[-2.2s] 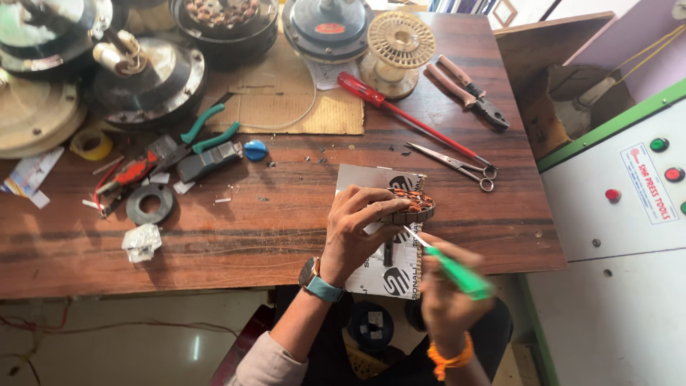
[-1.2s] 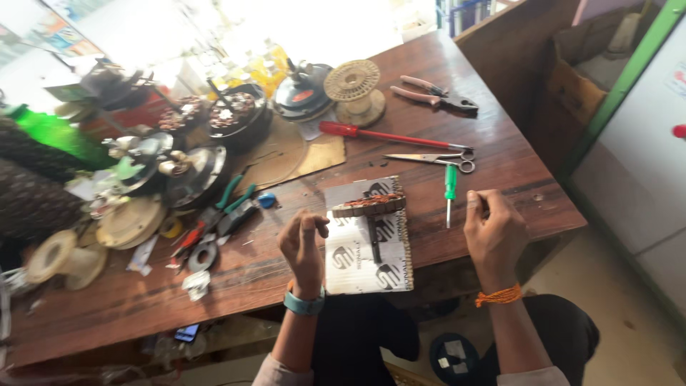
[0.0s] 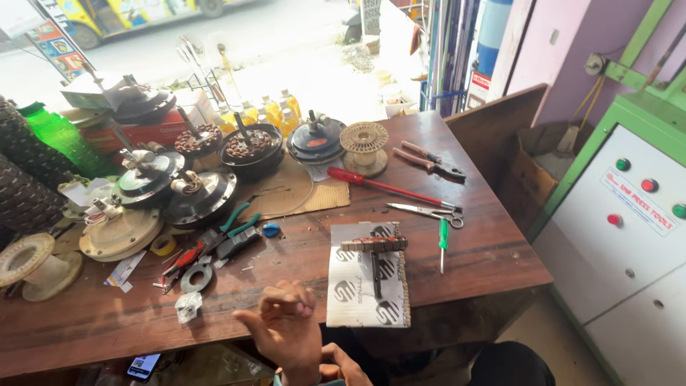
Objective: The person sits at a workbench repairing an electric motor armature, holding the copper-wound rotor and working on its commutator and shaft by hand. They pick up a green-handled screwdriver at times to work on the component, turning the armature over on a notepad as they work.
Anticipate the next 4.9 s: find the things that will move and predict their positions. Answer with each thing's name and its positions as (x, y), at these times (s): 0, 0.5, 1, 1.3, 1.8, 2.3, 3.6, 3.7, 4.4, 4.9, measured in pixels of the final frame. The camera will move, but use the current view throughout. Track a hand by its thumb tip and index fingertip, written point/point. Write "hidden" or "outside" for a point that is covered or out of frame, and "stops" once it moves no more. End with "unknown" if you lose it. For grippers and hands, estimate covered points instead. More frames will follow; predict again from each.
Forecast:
left hand: (232, 318)/(286, 307) (248, 330)/(305, 314) (251, 319)/(299, 296) (217, 334)/(267, 312) outside/(225, 370) outside/(236, 373) (205, 367)/(261, 348) (210, 362)/(263, 345) (276, 324)/(269, 328) (281, 315)/(270, 315)
right hand: (320, 357)/(309, 355) (278, 335)/(298, 322) outside/(324, 360) outside/(319, 368) outside outside outside outside (288, 327)/(290, 313) (347, 349)/(348, 336)

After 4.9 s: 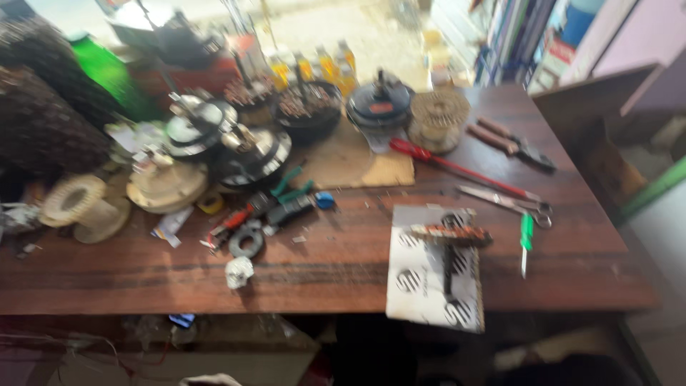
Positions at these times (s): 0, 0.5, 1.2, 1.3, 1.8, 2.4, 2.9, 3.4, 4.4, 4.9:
left hand: (332, 295)/(321, 293) (374, 283)/(360, 276) (313, 248)/(295, 235) (328, 242)/(310, 229) (317, 236)/(296, 217) (423, 275)/(416, 241) (430, 278)/(431, 258) (432, 290)/(452, 270) (449, 261)/(447, 266) (458, 251)/(452, 247)
right hand: (394, 337)/(395, 324) (434, 335)/(432, 320) (439, 312)/(433, 299) (467, 307)/(459, 294) (546, 315)/(535, 297) (496, 244)/(485, 224) (481, 264)/(483, 238) (460, 293)/(459, 276) (467, 231)/(470, 229) (467, 219)/(468, 216)

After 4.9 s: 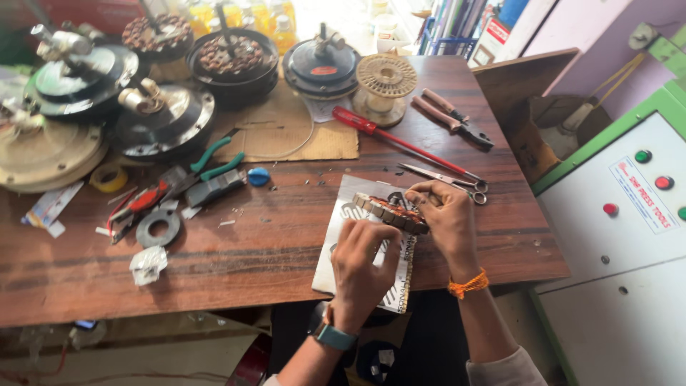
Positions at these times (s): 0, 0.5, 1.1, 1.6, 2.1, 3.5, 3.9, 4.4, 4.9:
copper-wound motor armature: (391, 213) (402, 220) (404, 222) (389, 214) (400, 216) stops
left hand: (402, 230)/(397, 227) (394, 238)/(404, 208) (385, 250)/(398, 241) (381, 231)/(376, 234) (396, 233)/(396, 206) (393, 234)/(399, 212) (390, 231)/(390, 206) (391, 238)/(393, 212) (387, 228)/(391, 205)
right hand: (410, 196)/(411, 193) (426, 237)/(424, 231) (387, 269)/(390, 264) (407, 214)/(412, 212) (417, 191)/(416, 190) (394, 247)/(391, 239) (410, 242)/(406, 238) (426, 205)/(422, 202) (437, 248)/(430, 239)

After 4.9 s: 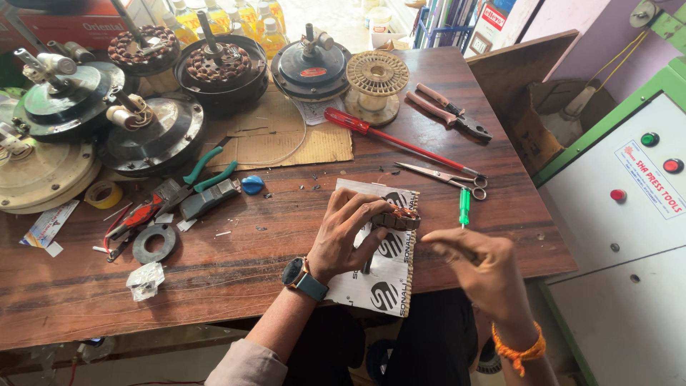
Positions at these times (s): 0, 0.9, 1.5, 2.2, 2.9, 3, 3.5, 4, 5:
left hand: (385, 230)/(388, 206) (371, 231)/(391, 203) (390, 237)/(380, 231) (382, 227)/(372, 227) (385, 225)/(391, 194) (384, 230)/(398, 205) (377, 236)/(393, 205) (380, 227)/(395, 204) (390, 253)/(411, 254)
right hand: (437, 248)/(430, 239) (398, 256)/(394, 249) (410, 267)/(400, 251) (395, 199)/(391, 195) (444, 179)/(444, 178) (449, 187)/(447, 182) (427, 266)/(411, 257) (397, 259)/(391, 249) (400, 274)/(397, 268)

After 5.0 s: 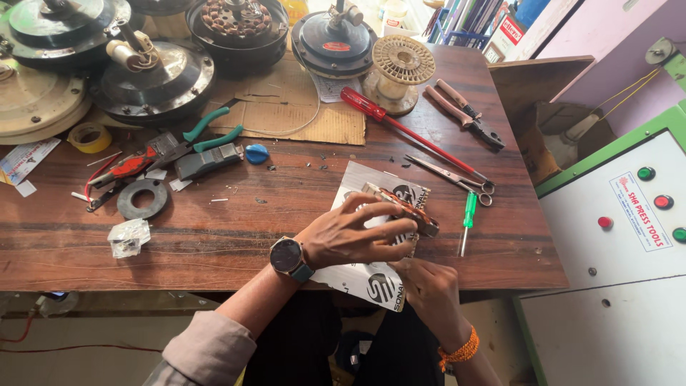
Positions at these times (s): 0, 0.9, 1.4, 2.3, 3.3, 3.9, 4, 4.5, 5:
left hand: (388, 245)/(411, 249) (396, 221)/(380, 220) (410, 226)/(402, 238) (424, 241)/(440, 224) (396, 235)/(396, 209) (375, 232)/(397, 208) (368, 233)/(404, 233) (390, 239)/(392, 237) (398, 234)/(387, 234)
right hand: (394, 267)/(392, 261) (423, 233)/(422, 226) (430, 198)/(437, 200) (441, 194)/(442, 192) (421, 242)/(422, 236) (391, 254)/(391, 252) (388, 262)/(388, 257) (394, 272)/(395, 264) (419, 211)/(417, 202)

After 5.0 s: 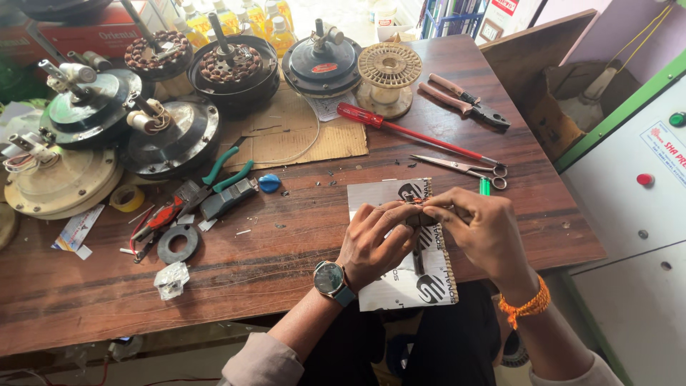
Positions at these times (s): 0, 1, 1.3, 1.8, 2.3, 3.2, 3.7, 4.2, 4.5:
left hand: (415, 233)/(403, 235) (420, 232)/(427, 204) (417, 236)/(416, 207) (413, 240)/(421, 242) (416, 231)/(401, 234) (427, 233)/(423, 204) (416, 233)/(423, 210) (416, 237)/(421, 238) (415, 234)/(403, 234)
right hand: (429, 207)/(426, 198) (439, 231)/(440, 226) (431, 239)/(428, 240) (424, 278)/(424, 267) (440, 253)/(440, 246) (442, 196)/(439, 192) (439, 234)/(436, 232) (430, 265)/(427, 256) (446, 249)/(445, 245)

